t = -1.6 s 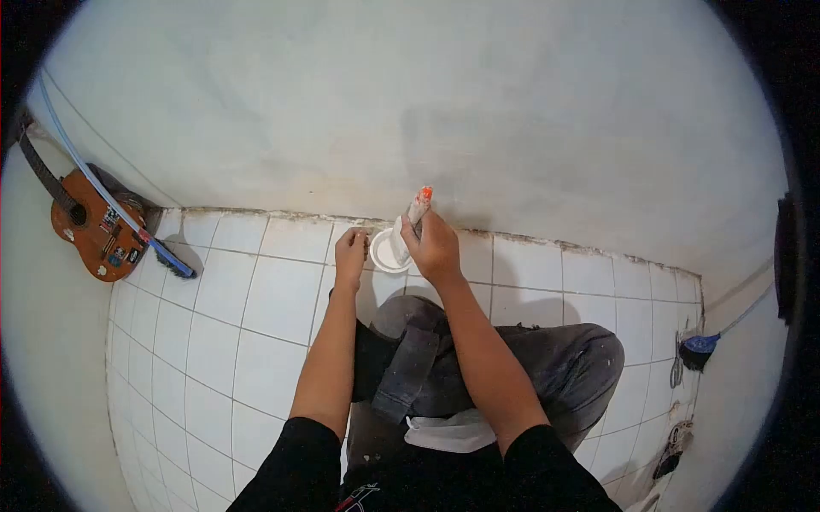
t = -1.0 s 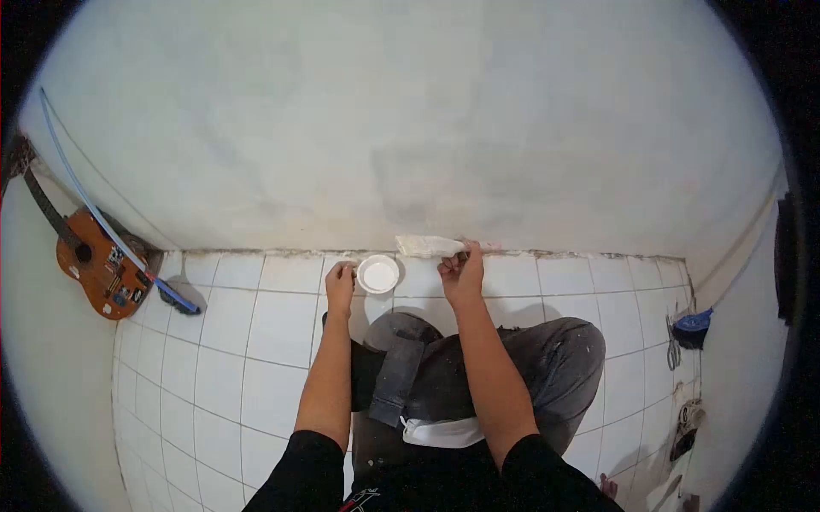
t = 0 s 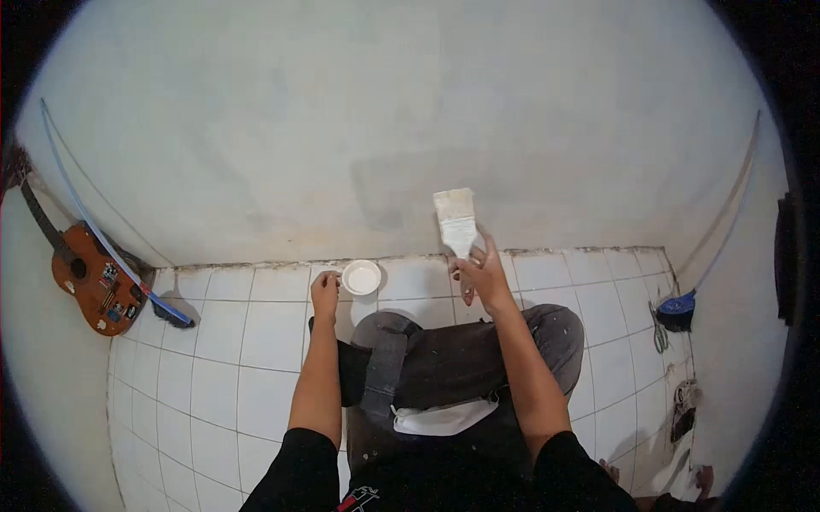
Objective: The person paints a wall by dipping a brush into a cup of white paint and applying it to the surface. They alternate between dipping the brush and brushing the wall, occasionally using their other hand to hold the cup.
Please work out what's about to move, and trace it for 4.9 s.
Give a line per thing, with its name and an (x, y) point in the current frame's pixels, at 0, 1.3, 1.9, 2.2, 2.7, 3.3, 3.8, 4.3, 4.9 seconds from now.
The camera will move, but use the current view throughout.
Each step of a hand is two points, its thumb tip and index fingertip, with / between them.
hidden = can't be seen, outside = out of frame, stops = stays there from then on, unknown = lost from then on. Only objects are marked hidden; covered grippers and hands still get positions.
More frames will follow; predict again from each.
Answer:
white paintbrush with orange handle tip: (459, 233) (425, 249) (425, 246) (426, 254) (423, 246) (422, 259) (430, 228) (425, 261) (404, 232)
right hand: (460, 258)/(468, 236) (426, 237)/(427, 251) (425, 231)/(429, 245) (424, 245)/(428, 259) (424, 234)/(425, 248) (424, 245)/(420, 258) (431, 223)/(429, 233) (422, 254)/(430, 264) (411, 243)/(409, 234)

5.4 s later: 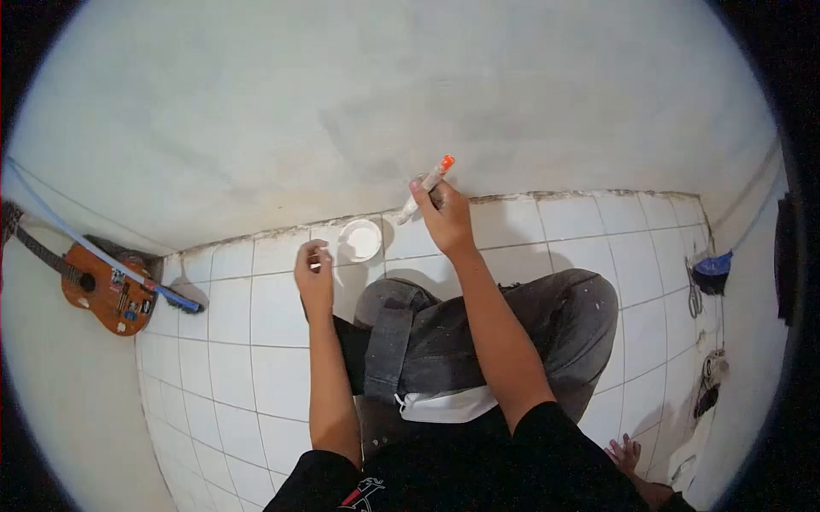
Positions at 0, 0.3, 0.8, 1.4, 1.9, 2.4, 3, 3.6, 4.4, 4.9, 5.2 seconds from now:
white paintbrush with orange handle tip: (425, 187) (426, 183) (443, 180) (445, 179) (444, 181) (439, 181) (358, 198) (348, 212) (350, 216) (391, 190) (398, 196)
left hand: (326, 250)/(325, 244) (354, 250)/(340, 236) (382, 249)/(379, 240) (382, 246)/(382, 241) (371, 241)/(367, 235) (319, 241)/(315, 237) stops
right hand: (413, 186)/(418, 190) (417, 180)/(419, 184) (437, 174)/(434, 179) (439, 173)/(435, 179) (439, 173)/(436, 178) (436, 174)/(431, 177) (354, 201)/(367, 192) (345, 222)/(355, 205) (347, 225)/(357, 207) (400, 174)/(398, 184) (415, 179)/(408, 193)

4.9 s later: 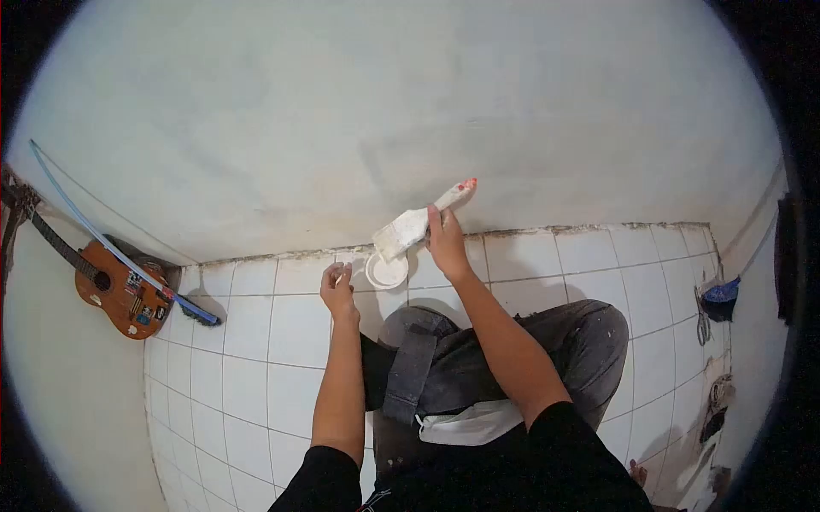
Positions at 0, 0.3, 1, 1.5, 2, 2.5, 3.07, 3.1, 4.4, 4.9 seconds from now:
white paintbrush with orange handle tip: (420, 221) (428, 228) (440, 225) (456, 264) (485, 228) (486, 219) (489, 232) stops
left hand: (349, 265)/(343, 264) (350, 265)/(347, 262) (331, 266)/(348, 265) (338, 267)/(341, 259) (350, 267)/(345, 262) stops
right hand: (430, 206)/(427, 216) (444, 213)/(437, 225) (452, 214)/(447, 222) (463, 266)/(455, 261) (480, 238)/(478, 233) (487, 210)/(479, 224) (490, 224)/(482, 238) (492, 222)/(483, 236) (490, 217)/(492, 230) (490, 218)/(490, 229)

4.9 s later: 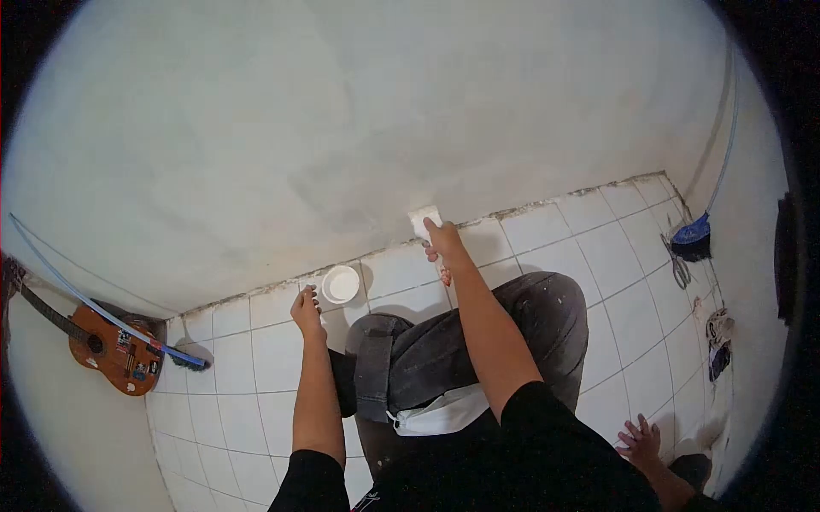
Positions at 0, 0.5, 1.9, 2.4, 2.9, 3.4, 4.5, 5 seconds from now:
white paintbrush with orange handle tip: (430, 234) (425, 221) (430, 236) (405, 244) (362, 242) (328, 260) (329, 262) (355, 242)
right hand: (425, 218)/(429, 228) (422, 211)/(425, 223) (423, 224)/(430, 237) (408, 253)/(413, 251) (352, 250)/(353, 242) (321, 260)/(333, 254) (322, 269)/(333, 256) (355, 226)/(363, 236)

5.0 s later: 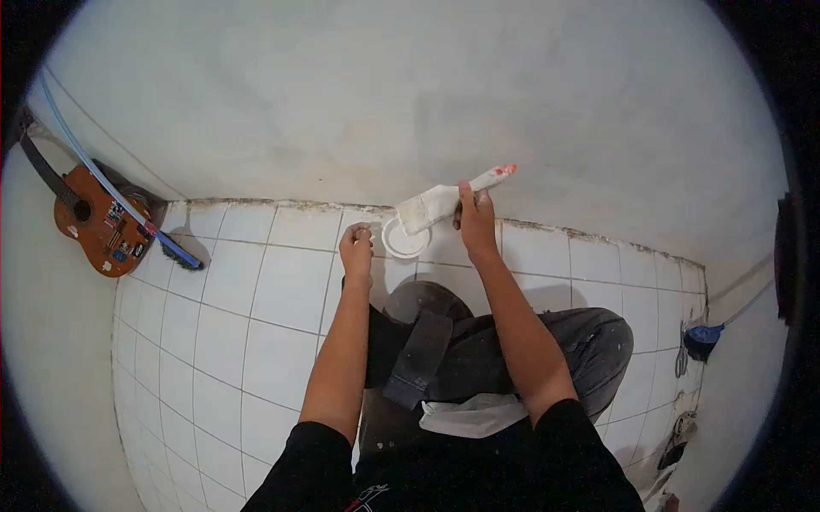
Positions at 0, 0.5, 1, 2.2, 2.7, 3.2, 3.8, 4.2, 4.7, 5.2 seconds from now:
white paintbrush with orange handle tip: (450, 198) (457, 200) (498, 219) (562, 223) (554, 226) (566, 230) (543, 235) (544, 229) (539, 238) (580, 219)
right hand: (460, 182)/(461, 197) (477, 194)/(464, 199) (507, 232)/(490, 226) (566, 217)/(567, 211) (559, 218)/(554, 220) (574, 221)/(564, 221) (546, 225)/(545, 229) (551, 221)/(547, 219) (541, 228)/(543, 231) (590, 210)/(582, 207)

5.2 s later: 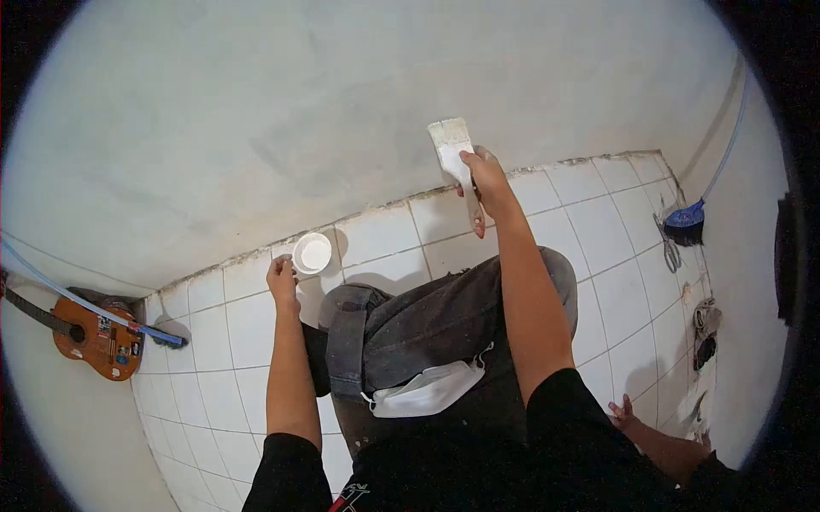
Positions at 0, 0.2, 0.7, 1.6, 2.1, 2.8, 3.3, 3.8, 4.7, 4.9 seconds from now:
white paintbrush with orange handle tip: (459, 166) (455, 173) (466, 191) (486, 153) (471, 185) (486, 143) (482, 149) (347, 216) (292, 234) (293, 236)
right hand: (462, 153)/(458, 154) (455, 157)/(453, 161) (467, 185)/(461, 187) (494, 143)/(485, 140) (472, 176)/(472, 187) (496, 130)/(488, 135) (490, 144)/(490, 147) (349, 219)/(326, 197) (297, 242)/(299, 241) (296, 243)/(296, 242)

